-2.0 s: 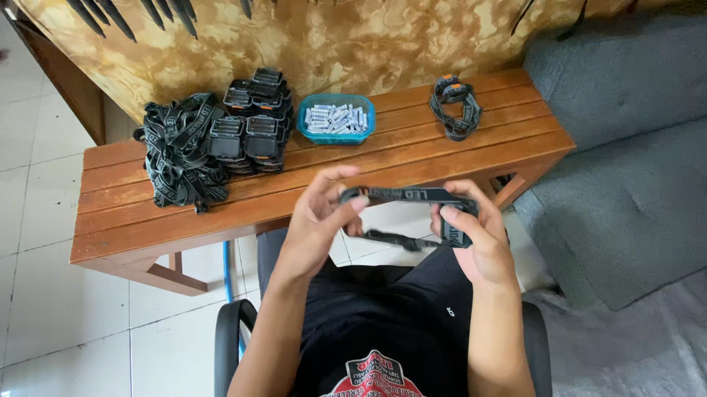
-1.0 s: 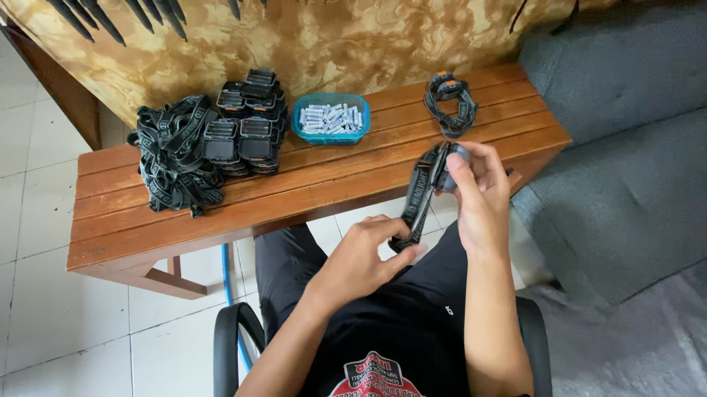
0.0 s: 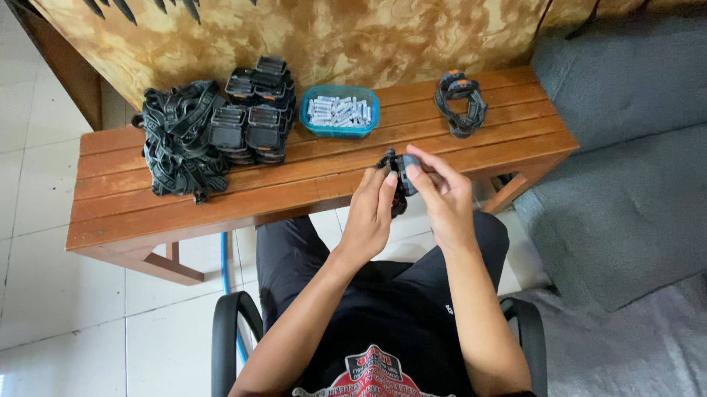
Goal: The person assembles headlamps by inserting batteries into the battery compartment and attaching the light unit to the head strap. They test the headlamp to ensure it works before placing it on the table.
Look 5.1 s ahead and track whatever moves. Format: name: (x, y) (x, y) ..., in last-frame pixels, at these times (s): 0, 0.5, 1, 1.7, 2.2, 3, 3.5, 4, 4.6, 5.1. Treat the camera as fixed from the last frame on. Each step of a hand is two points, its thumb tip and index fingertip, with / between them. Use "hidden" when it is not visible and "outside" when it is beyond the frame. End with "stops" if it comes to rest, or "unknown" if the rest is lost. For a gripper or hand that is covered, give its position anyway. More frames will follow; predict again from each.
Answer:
grey headlamp with head strap: (404, 174) (402, 176) (395, 185) (418, 192) (392, 199) (396, 175) (447, 139) (458, 132) (460, 155) (465, 153)
left hand: (390, 174)/(399, 190) (396, 185)/(398, 182) (370, 184)/(392, 200) (399, 205)/(406, 188) (411, 215)/(398, 177) (409, 193)/(399, 174) (453, 236)/(443, 204) (440, 230)/(436, 213) (462, 228)/(432, 159) (465, 224)/(442, 152)
right hand: (407, 166)/(411, 145) (402, 175)/(410, 152) (404, 178)/(413, 156) (445, 182)/(426, 161) (404, 188)/(394, 172) (401, 196)/(403, 157) (439, 150)/(451, 121) (457, 147)/(466, 111) (463, 166)/(466, 133) (470, 167)/(472, 131)

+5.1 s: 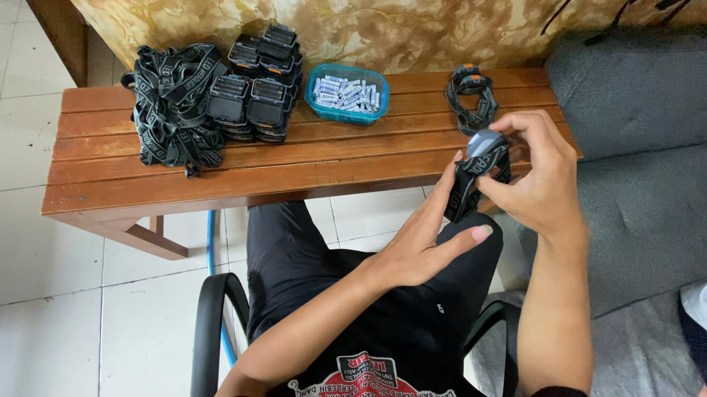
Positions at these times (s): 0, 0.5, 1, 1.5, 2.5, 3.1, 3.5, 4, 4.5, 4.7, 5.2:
grey headlamp with head strap: (485, 153) (492, 157) (460, 167) (448, 169) (421, 178) (469, 159) (482, 163) (491, 104) (478, 108) (485, 98) (489, 94)
left hand: (483, 229)/(463, 150) (488, 233)/(466, 155) (453, 188)/(442, 147) (445, 192)/(442, 152) (416, 190)/(419, 158) (422, 207)/(419, 199) (433, 220)/(430, 216) (437, 172)/(430, 165) (465, 125)/(457, 111) (469, 121)/(459, 107) (486, 103)/(479, 62)
right hand: (487, 168)/(497, 131) (487, 171)/(502, 135) (450, 186)/(465, 153) (452, 183)/(459, 141) (419, 194)/(431, 161) (471, 161)/(474, 161) (497, 155)/(490, 164) (499, 86)/(505, 83) (479, 97)/(484, 101) (488, 105)/(496, 99) (483, 101)/(511, 84)

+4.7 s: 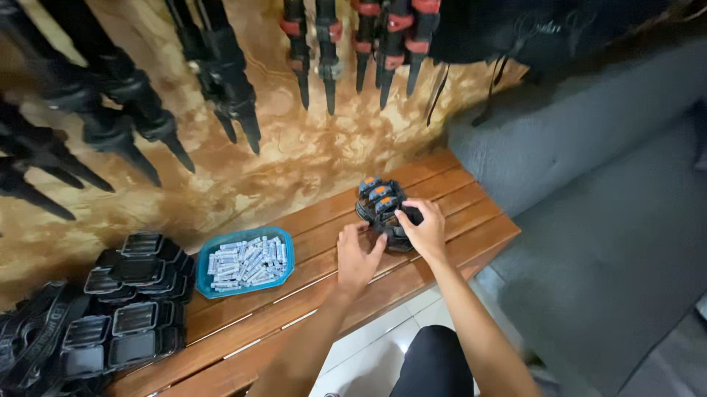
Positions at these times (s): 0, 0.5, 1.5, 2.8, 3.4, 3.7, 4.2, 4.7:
black headlamp unit with open battery compartment: (135, 333) (135, 333) (135, 333) (135, 333) (135, 333) (135, 333) (123, 334) (284, 332)
left hand: (384, 237)/(369, 225) (394, 214)/(372, 173) (395, 207)/(374, 174) (307, 360)/(302, 338) (252, 381)/(238, 360) (158, 373)/(78, 346) (139, 363)/(82, 338) (270, 350)/(245, 315)
right hand: (398, 212)/(403, 204) (391, 211)/(411, 184) (390, 245)/(399, 215) (333, 287)/(342, 262) (314, 297)/(328, 264) (314, 298)/(329, 265) (312, 300)/(329, 268) (313, 310)/(297, 310)

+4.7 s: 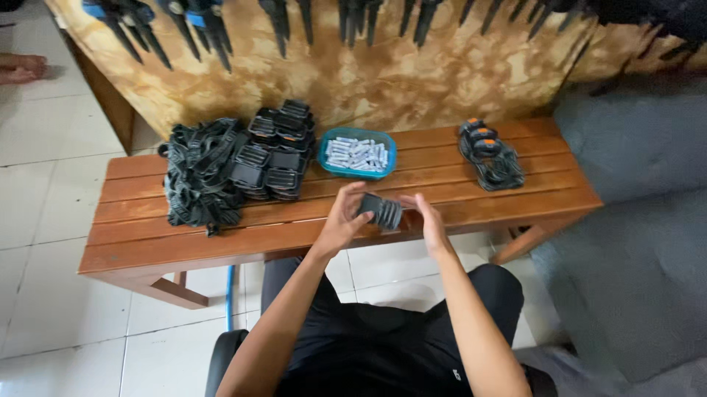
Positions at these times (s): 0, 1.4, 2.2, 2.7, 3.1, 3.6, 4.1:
black headlamp unit with open battery compartment: (381, 211) (387, 204) (392, 201) (389, 200) (381, 198) (386, 192) (387, 193)
white AAA battery: hidden hidden hidden (372, 148) (372, 198) (382, 196) (400, 191)
left hand: (374, 214)/(363, 182) (381, 212)/(380, 206) (368, 153)/(370, 142) (376, 148)/(377, 145) (369, 189)/(367, 185) (380, 188)/(379, 185) (405, 213)/(374, 188)
right hand: (417, 194)/(398, 196) (392, 207)/(395, 202) (401, 203)/(404, 199) (400, 200)/(401, 197) (392, 195)/(394, 186) (384, 199)/(389, 192) (405, 194)/(408, 189)

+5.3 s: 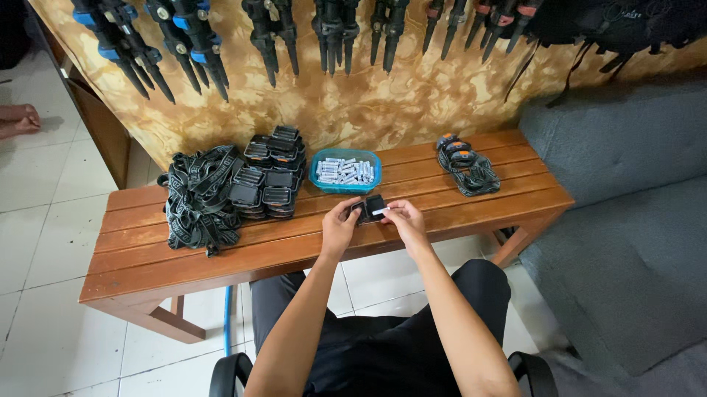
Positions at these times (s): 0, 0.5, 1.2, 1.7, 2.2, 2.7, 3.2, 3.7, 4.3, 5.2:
white AAA battery: (380, 211) (368, 210) (362, 212) (363, 212) (367, 211) (369, 210) (366, 210) stops
left hand: (360, 210)/(360, 196) (357, 204)/(358, 194) (352, 204)/(361, 197) (356, 204)/(365, 199) (366, 207)/(365, 197) (365, 207)/(367, 200) (365, 208)/(363, 201) (349, 195)/(351, 191) (344, 178)/(346, 173) (346, 181)/(337, 179)
right hand: (383, 211)/(386, 204) (370, 220)/(376, 215) (365, 223)/(361, 221) (363, 222)/(388, 200) (373, 219)/(378, 214) (375, 218)/(380, 212) (377, 216)/(382, 207) (381, 214)/(385, 210) stops

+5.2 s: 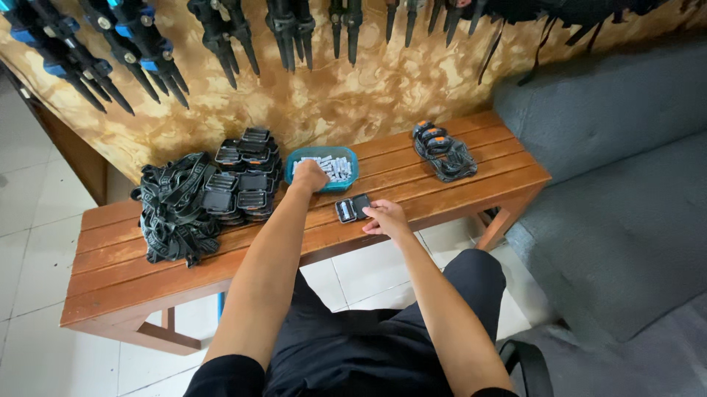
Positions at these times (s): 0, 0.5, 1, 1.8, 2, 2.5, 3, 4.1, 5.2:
white AAA battery: (346, 211) (349, 212) (349, 210) (349, 207) (350, 208) (353, 207) (355, 208) (352, 209) (353, 198)
white AAA battery: hidden (345, 186) (354, 206) (380, 206) (369, 204) (363, 207) (361, 204) (383, 172) (377, 182)
left hand: (326, 179)/(318, 177) (344, 185)/(344, 177) (349, 201)/(344, 203) (356, 220)/(346, 194) (357, 221)/(347, 191) (359, 221)/(347, 193) (357, 222)/(350, 193) (356, 221)/(349, 196) (351, 194)/(349, 180)
right hand: (363, 209)/(369, 206) (365, 207)/(373, 200) (354, 213)/(357, 202) (385, 200)/(385, 201) (373, 202)/(373, 197) (364, 207)/(363, 200) (365, 201)/(364, 195) (389, 170)/(385, 162) (377, 181)/(380, 169)

